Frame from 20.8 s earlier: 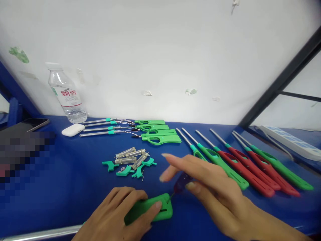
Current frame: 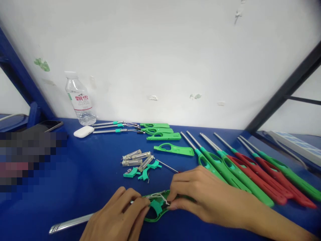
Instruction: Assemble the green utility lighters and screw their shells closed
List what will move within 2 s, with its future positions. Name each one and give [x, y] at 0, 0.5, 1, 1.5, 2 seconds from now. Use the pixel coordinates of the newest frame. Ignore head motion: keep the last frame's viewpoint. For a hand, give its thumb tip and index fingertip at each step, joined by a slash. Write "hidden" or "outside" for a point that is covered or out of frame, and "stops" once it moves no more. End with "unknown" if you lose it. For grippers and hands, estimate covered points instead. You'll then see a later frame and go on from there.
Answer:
right hand: [168, 208]/[172, 210] [169, 200]/[171, 209] [166, 206]/[168, 206] stops

